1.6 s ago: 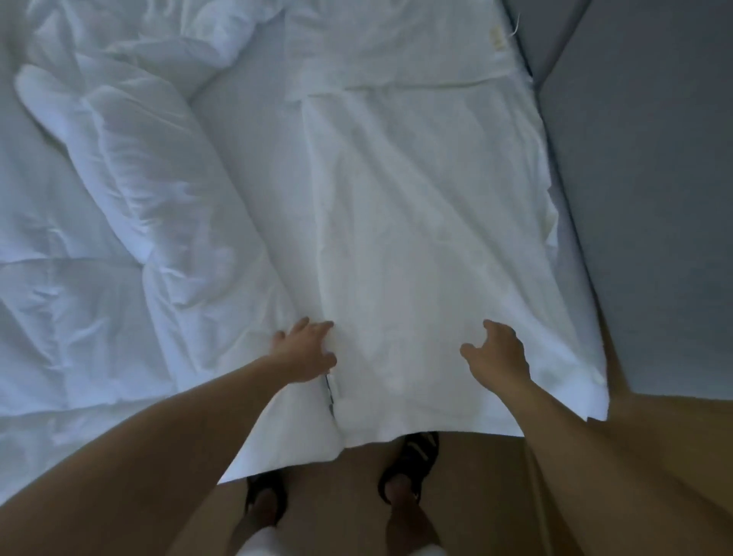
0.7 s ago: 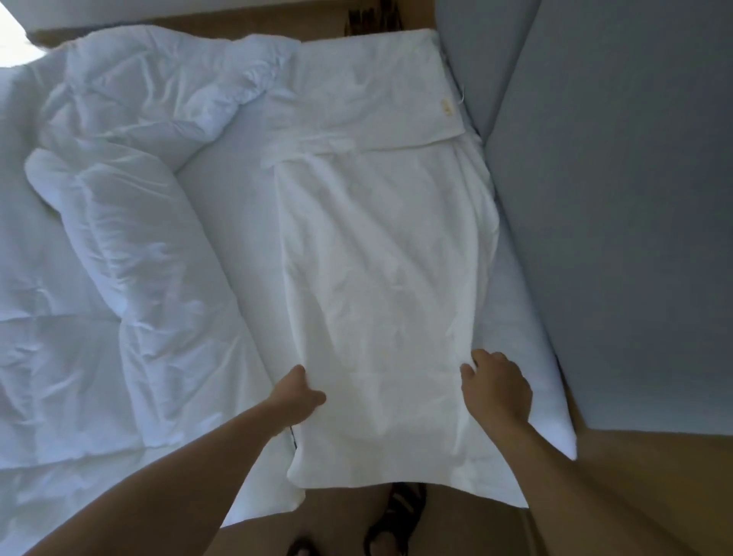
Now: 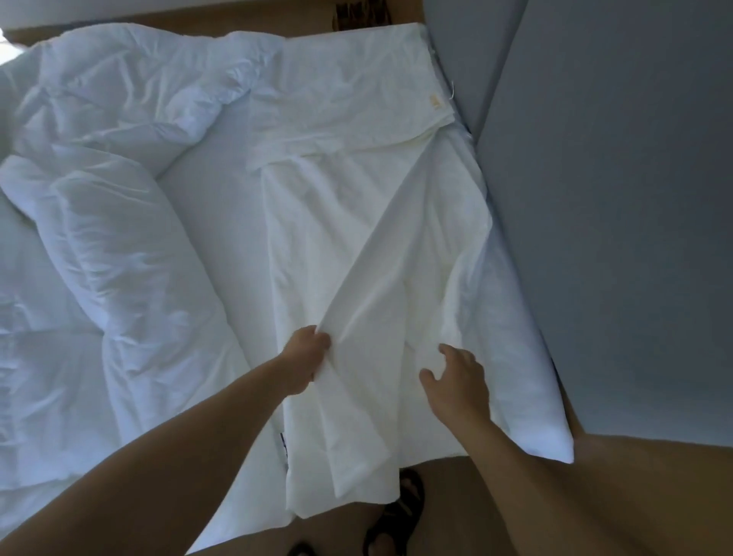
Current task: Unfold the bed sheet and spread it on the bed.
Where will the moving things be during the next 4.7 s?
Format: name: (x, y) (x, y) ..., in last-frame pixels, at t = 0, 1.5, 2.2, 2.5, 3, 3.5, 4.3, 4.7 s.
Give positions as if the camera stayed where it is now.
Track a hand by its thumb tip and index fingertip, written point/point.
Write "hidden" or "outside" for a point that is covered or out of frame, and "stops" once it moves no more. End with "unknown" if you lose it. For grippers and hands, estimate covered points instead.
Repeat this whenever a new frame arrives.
white bed sheet: (372, 258) (265, 261) (302, 262) (339, 266) (346, 251) (333, 258) (314, 236) (282, 218)
left hand: (323, 343)/(334, 346) (95, 332)/(105, 333) (148, 347)/(142, 348) (276, 355)/(268, 336) (409, 281)/(396, 289) (264, 253)/(274, 269) (200, 251)/(211, 266) (284, 235)/(282, 238)
right hand: (425, 366)/(441, 344) (232, 328)/(267, 297) (352, 355)/(385, 327) (435, 367)/(483, 339) (382, 363)/(365, 364) (388, 327)/(394, 322) (381, 269)/(374, 264) (258, 296)/(258, 299)

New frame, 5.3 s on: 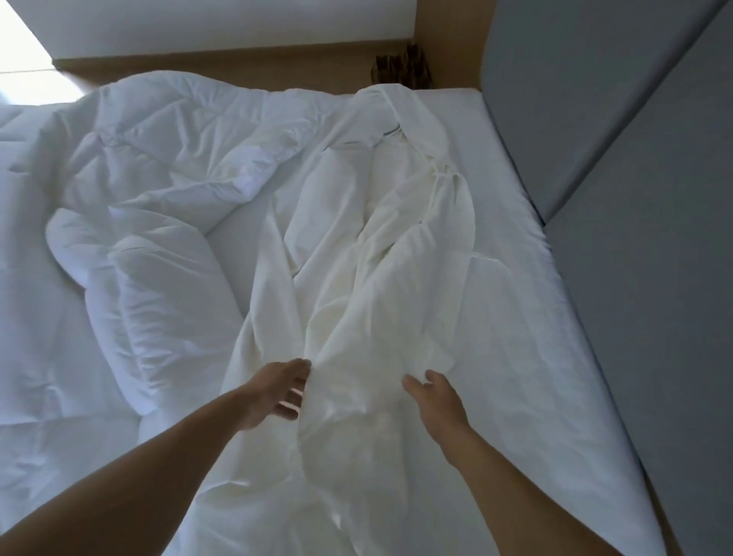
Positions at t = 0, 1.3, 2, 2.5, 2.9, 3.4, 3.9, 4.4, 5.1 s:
white bed sheet: (355, 327) (449, 325) (442, 338) (354, 388) (381, 394) (410, 380) (405, 415) (396, 373) (416, 280)
left hand: (308, 369)/(315, 385) (444, 393)/(440, 361) (383, 348)/(386, 366) (201, 414)/(196, 415) (302, 413)/(272, 397) (330, 362)/(331, 351) (249, 433)/(251, 439) (347, 351)/(310, 315) (425, 274)/(405, 245)
right hand: (402, 377)/(425, 371) (535, 329)/(528, 320) (435, 449)/(414, 427) (406, 467)/(409, 437) (481, 390)/(482, 391) (492, 390)/(485, 382) outside/(549, 528) (484, 345)/(495, 338) (433, 232)/(439, 222)

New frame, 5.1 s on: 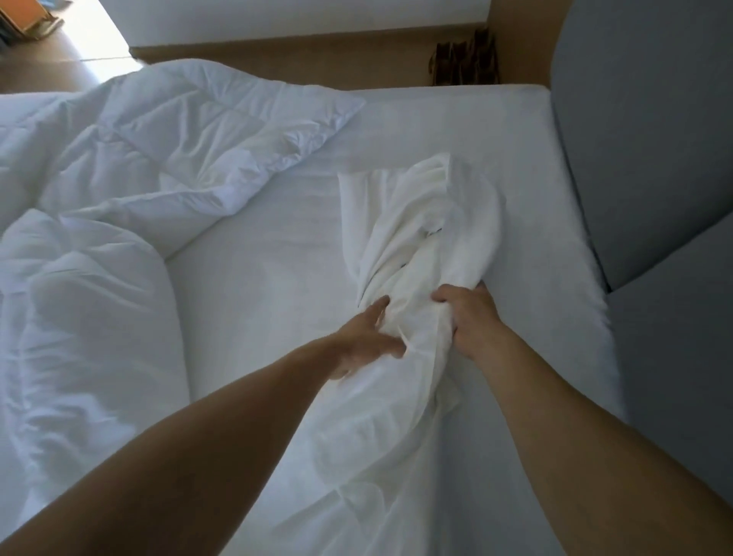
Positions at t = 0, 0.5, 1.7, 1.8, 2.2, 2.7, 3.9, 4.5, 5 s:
white bed sheet: (395, 355) (300, 379) outside outside (154, 422) (128, 551) (289, 280) (267, 401) (156, 371)
left hand: (404, 355)/(392, 301) (352, 183)/(343, 202) (12, 437)/(49, 415) outside outside (17, 140)/outside outside outside unknown
right hand: (427, 295)/(443, 275) (287, 368)/(286, 294) (116, 421)/(121, 239) (189, 481)/(225, 212) (283, 179)/(297, 185) (261, 133)/(285, 156) unknown

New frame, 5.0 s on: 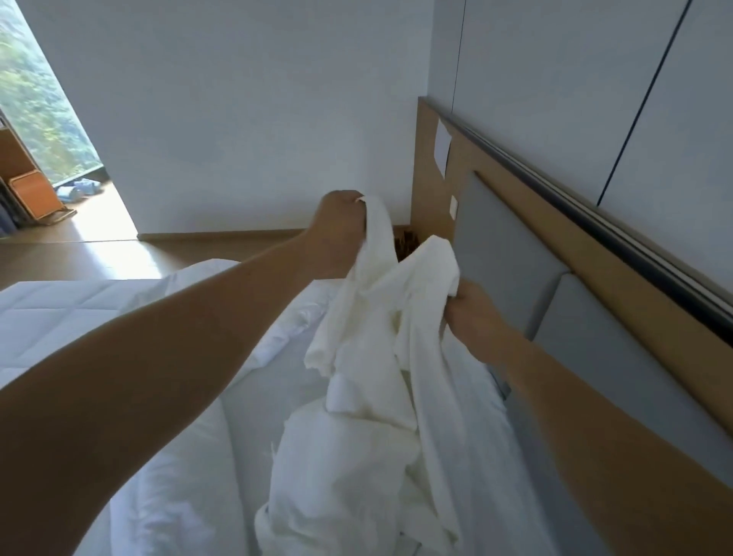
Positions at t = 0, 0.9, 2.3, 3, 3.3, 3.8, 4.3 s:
white bed sheet: (378, 395) (372, 451) (383, 415) (386, 431) (384, 431) (386, 456) (395, 480)
left hand: (362, 227)/(362, 221) (345, 435)/(346, 434) (351, 508)/(317, 446) (299, 329)/(273, 318) (324, 490)/(297, 469) (283, 435)/(274, 437) (328, 537)/(296, 507)
right hand: (438, 297)/(425, 294) (412, 379)/(406, 362) (409, 515)/(476, 505) (475, 404)/(491, 400) (434, 488)/(477, 465) (477, 524)/(487, 512) outside/(435, 507)

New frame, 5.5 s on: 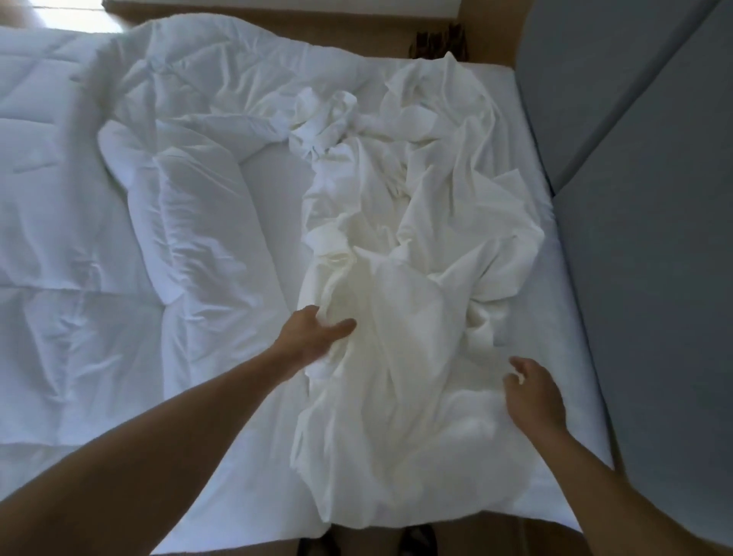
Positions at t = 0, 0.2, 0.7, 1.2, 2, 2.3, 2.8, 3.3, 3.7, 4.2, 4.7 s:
white bed sheet: (407, 292) (413, 296) (399, 292) (402, 289) (407, 296) (400, 290) (408, 262) (449, 263) (402, 268) (393, 252) (423, 227)
left hand: (354, 321)/(334, 320) (422, 390)/(376, 362) (397, 386)/(390, 387) (373, 352)/(360, 357) (309, 362)/(277, 322) (381, 351)/(370, 302) (422, 283)/(399, 260) (350, 246)/(337, 255) (350, 306)/(339, 321) (381, 269)/(366, 269) (306, 184)/(302, 197)
right hand: (507, 377)/(511, 362) (496, 403)/(534, 407) (435, 441)/(424, 426) (486, 396)/(487, 396) (507, 399)/(506, 408) (475, 369)/(482, 356) (430, 336)/(430, 337) (645, 238)/(631, 253) (489, 388)/(502, 393) (443, 294)/(446, 299) (611, 184)/(595, 203)

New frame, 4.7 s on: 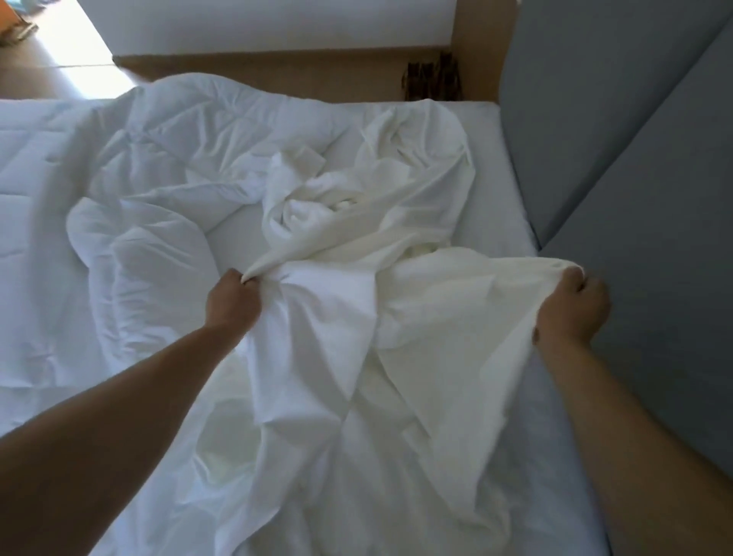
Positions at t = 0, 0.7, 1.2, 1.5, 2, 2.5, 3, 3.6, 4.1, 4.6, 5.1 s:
white bed sheet: (372, 321) (369, 319) (351, 288) (329, 276) (316, 288) (327, 308) (341, 323) (318, 337) (306, 329) (300, 354) (207, 329)
left hand: (248, 277)/(246, 289) (356, 447)/(341, 443) (348, 255)/(338, 263) (346, 257)/(325, 263) (364, 359)/(376, 347) (338, 276)/(334, 293) (368, 362)/(390, 356) (345, 251)/(346, 285) (304, 280)/(343, 270) (227, 372)/(254, 359) (283, 243)/(319, 195)
right hand: (580, 272)/(568, 287) (441, 327)/(456, 339) (374, 293)/(358, 287) (384, 400)/(375, 410) (386, 291)/(416, 307) (396, 375)/(394, 371) (423, 332)/(438, 354) (365, 321)/(343, 313) (435, 243)/(439, 273) (368, 240)/(359, 207) unknown

